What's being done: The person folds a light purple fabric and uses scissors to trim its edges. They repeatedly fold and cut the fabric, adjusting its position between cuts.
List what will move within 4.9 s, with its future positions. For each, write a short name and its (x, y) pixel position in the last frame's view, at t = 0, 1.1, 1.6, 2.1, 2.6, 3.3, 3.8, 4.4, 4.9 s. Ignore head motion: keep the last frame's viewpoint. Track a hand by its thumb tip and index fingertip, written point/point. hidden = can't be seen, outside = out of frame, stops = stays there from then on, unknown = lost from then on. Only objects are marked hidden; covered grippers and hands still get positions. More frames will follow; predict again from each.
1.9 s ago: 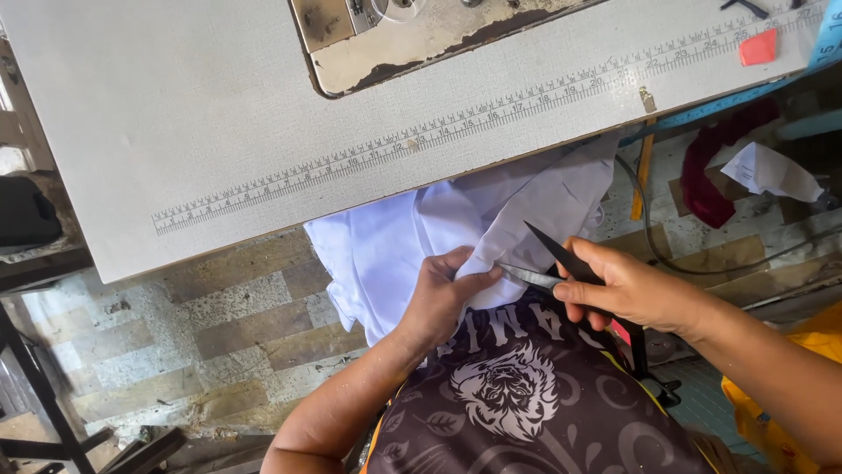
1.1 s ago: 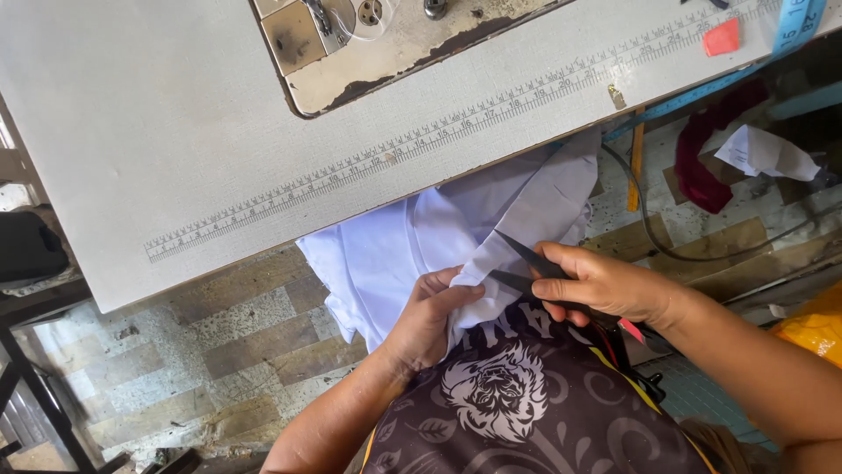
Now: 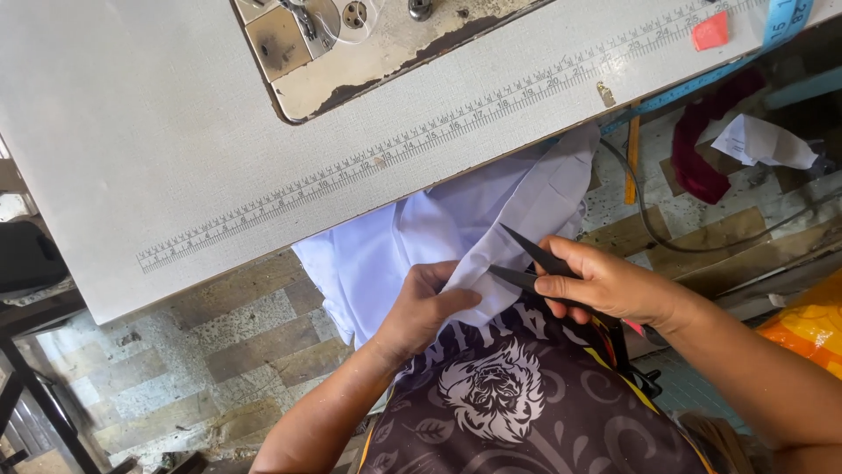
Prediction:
light purple fabric: (441, 244) (447, 242) (445, 240) (447, 241) (446, 242) (441, 235) (443, 234) (446, 240) (410, 256)
black tailor's scissors: (572, 287) (573, 281) (577, 283) (591, 276) (582, 285) (585, 284) (583, 288) (583, 286) (500, 90)
left hand: (492, 296)/(493, 277) (480, 288)/(492, 277) (500, 280)/(494, 269) (488, 294)/(497, 278) (474, 299)/(491, 276) (517, 285)/(509, 278) (503, 287)/(494, 267) (490, 292)/(492, 278) (431, 266)/(435, 264)
right hand: (534, 284)/(528, 276) (544, 277)/(526, 261) (540, 281)/(530, 271) (551, 272)/(537, 260) (555, 273)/(538, 263) (550, 280)/(543, 276) (546, 285)/(540, 278) (548, 284)/(532, 270) (428, 156)/(384, 141)

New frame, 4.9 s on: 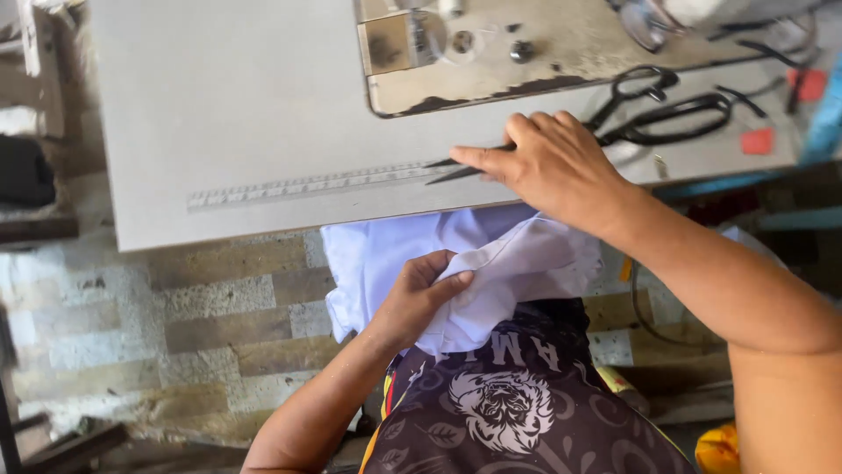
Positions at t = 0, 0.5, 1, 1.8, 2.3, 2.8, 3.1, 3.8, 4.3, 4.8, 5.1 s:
light purple fabric: (454, 263) (429, 274) (444, 251) (458, 259) (443, 264) (448, 260) (451, 262) (450, 260) (446, 260) (452, 246) (453, 261)
black tailor's scissors: (579, 140) (531, 115) stops
left hand: (473, 278)/(473, 278) (436, 285)/(447, 280) (487, 279)/(482, 266) (497, 273)/(482, 281) (492, 279)/(480, 295) (496, 274)/(486, 287) (503, 291)/(497, 303) (497, 302)/(497, 306) (486, 281)/(465, 253) (494, 268)/(479, 283) (505, 297)/(494, 307)
right hand: (498, 178)/(465, 154) (476, 279)/(458, 263) (486, 260)/(479, 253) (495, 251)/(488, 240) (505, 254)/(486, 249) (501, 239)/(490, 227) (502, 240)/(486, 239) (510, 243)/(492, 244) (484, 251)/(478, 255) (508, 244)/(493, 239) (514, 237)/(500, 235)

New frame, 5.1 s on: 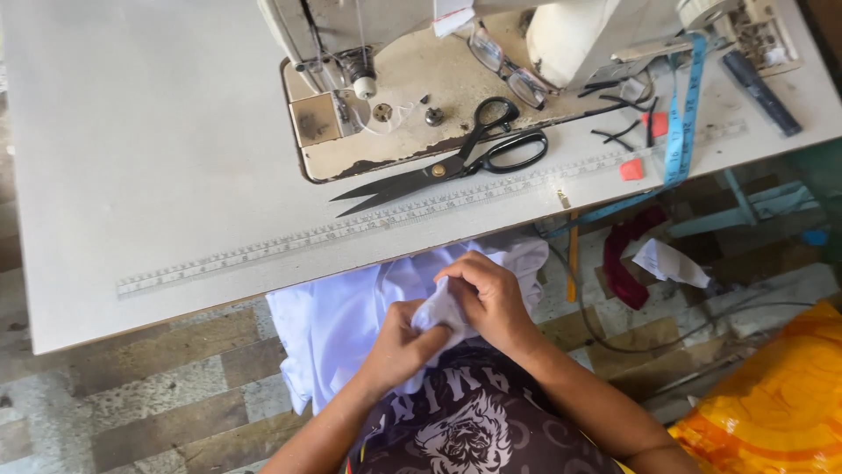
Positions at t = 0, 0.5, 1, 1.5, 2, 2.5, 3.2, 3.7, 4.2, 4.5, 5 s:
light purple fabric: (395, 303) (387, 294) (387, 302) (384, 303) (389, 300) (395, 301) (409, 312) (389, 296) (387, 294) (383, 300) (385, 308)
left hand: (449, 329)/(439, 341) (433, 298)/(435, 296) (443, 302)/(435, 302) (446, 306)/(438, 305) (437, 312)/(431, 308) (449, 323)/(436, 313) (435, 397)/(427, 255) (444, 294)/(442, 300) (439, 304)/(434, 307) (439, 308)/(421, 301) (425, 308)/(424, 290)
right hand: (448, 271)/(434, 271) (448, 271)/(431, 267) (445, 269)/(430, 267) (435, 274)/(427, 277) (432, 275)/(428, 274) (450, 278)/(437, 282) (447, 303)/(448, 300) (446, 287)/(441, 266) (437, 273)/(424, 273) (428, 265)/(417, 267) (425, 274)/(413, 270)

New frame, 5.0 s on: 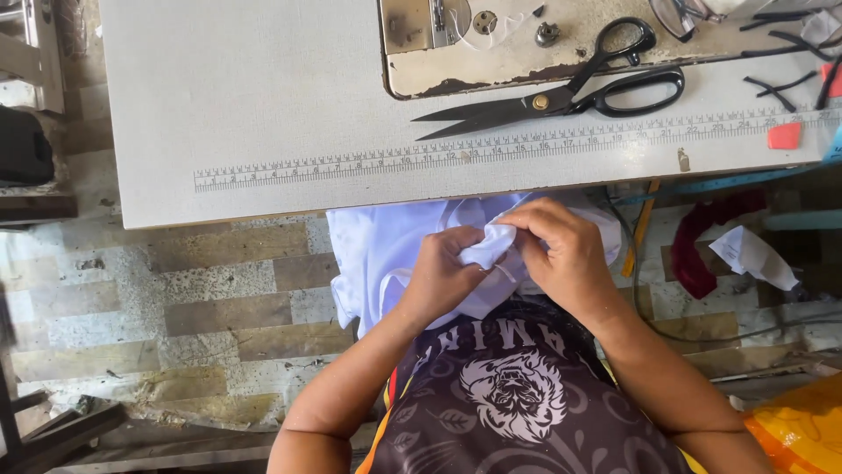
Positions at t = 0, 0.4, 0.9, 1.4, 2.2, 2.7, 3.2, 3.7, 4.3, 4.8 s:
light purple fabric: (454, 254) (453, 254) (458, 255) (467, 260) (458, 259) (453, 251) (466, 264) (449, 262) (470, 283) (448, 265)
left hand: (493, 262)/(496, 243) (503, 256)/(495, 256) (505, 276)/(506, 269) (502, 231)/(487, 235) (500, 232)/(489, 231) (514, 258)/(499, 267) (457, 284)/(470, 249) (495, 244)/(500, 228) (551, 351)/(568, 335) (467, 258)/(465, 243)
right hand: (506, 227)/(495, 221) (507, 215)/(496, 217) (516, 213)/(501, 211) (516, 216)/(510, 199) (500, 220)/(497, 200) (521, 204)/(506, 202) (511, 237)/(509, 248) (508, 232)/(510, 216) (535, 175)/(524, 178) (494, 256)/(495, 234)

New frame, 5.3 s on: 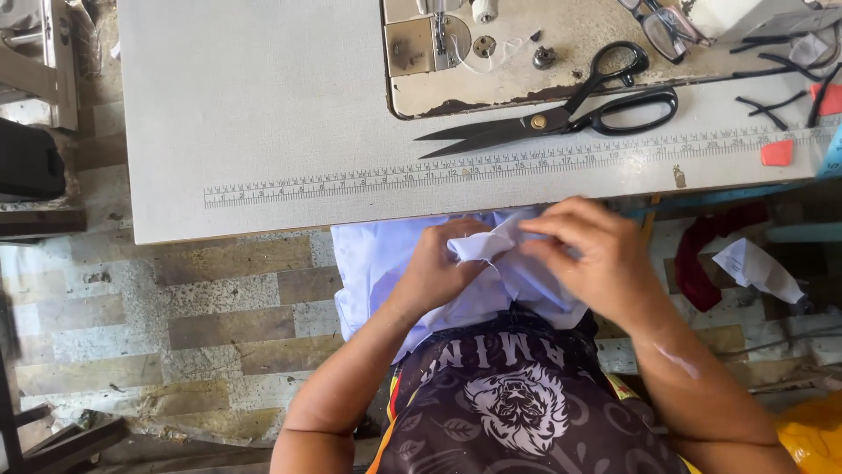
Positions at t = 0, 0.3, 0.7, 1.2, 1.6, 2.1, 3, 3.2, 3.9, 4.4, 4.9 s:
light purple fabric: (454, 273) (452, 273) (457, 270) (463, 262) (461, 275) (481, 271) (459, 278) (460, 279) (465, 278) (461, 276) (458, 275)
left hand: (494, 262)/(503, 239) (505, 259)/(505, 238) (506, 254)/(499, 244) (505, 263)/(497, 274) (471, 299)/(481, 243) (461, 291)/(484, 203) (513, 245)/(503, 238) (509, 242)/(505, 239) (505, 240)/(489, 252) (503, 250)/(488, 254) (511, 242)/(492, 255)
right hand: (524, 235)/(524, 220) (512, 229)/(506, 224) (520, 199)/(516, 202) (515, 210)/(500, 212) (483, 231)/(492, 228) (548, 244)/(556, 244) (516, 217)/(511, 212) (513, 218)/(507, 214) (505, 211)/(505, 199) (521, 193)/(509, 195) (510, 208)/(501, 210)

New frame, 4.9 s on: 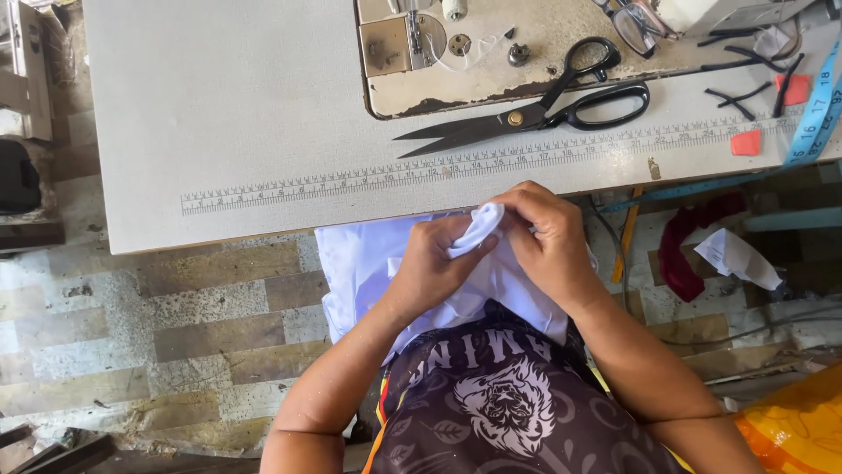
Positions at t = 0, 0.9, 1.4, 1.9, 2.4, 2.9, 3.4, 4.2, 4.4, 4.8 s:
black tailor's scissors: (525, 117) (525, 113) (575, 247) (555, 268) (565, 276) (570, 277) (563, 277) (552, 121) (535, 123) (535, 123)
left hand: (493, 239)/(474, 253) (434, 225)/(427, 224) (445, 224)/(447, 223) (458, 244)/(455, 239) (468, 248)/(466, 249) (458, 253)/(459, 252) (471, 270)/(464, 264) (433, 256)/(440, 245) (439, 255)/(446, 248) (434, 277)/(440, 234)
right hand: (490, 205)/(482, 208) (500, 119)/(472, 105) (568, 257)/(561, 254) (530, 270)/(525, 273) (537, 265)/(512, 268) (540, 274)/(515, 265) (534, 274)/(505, 261) (502, 135)/(464, 113) (482, 172)/(450, 146) (520, 245)/(523, 242)

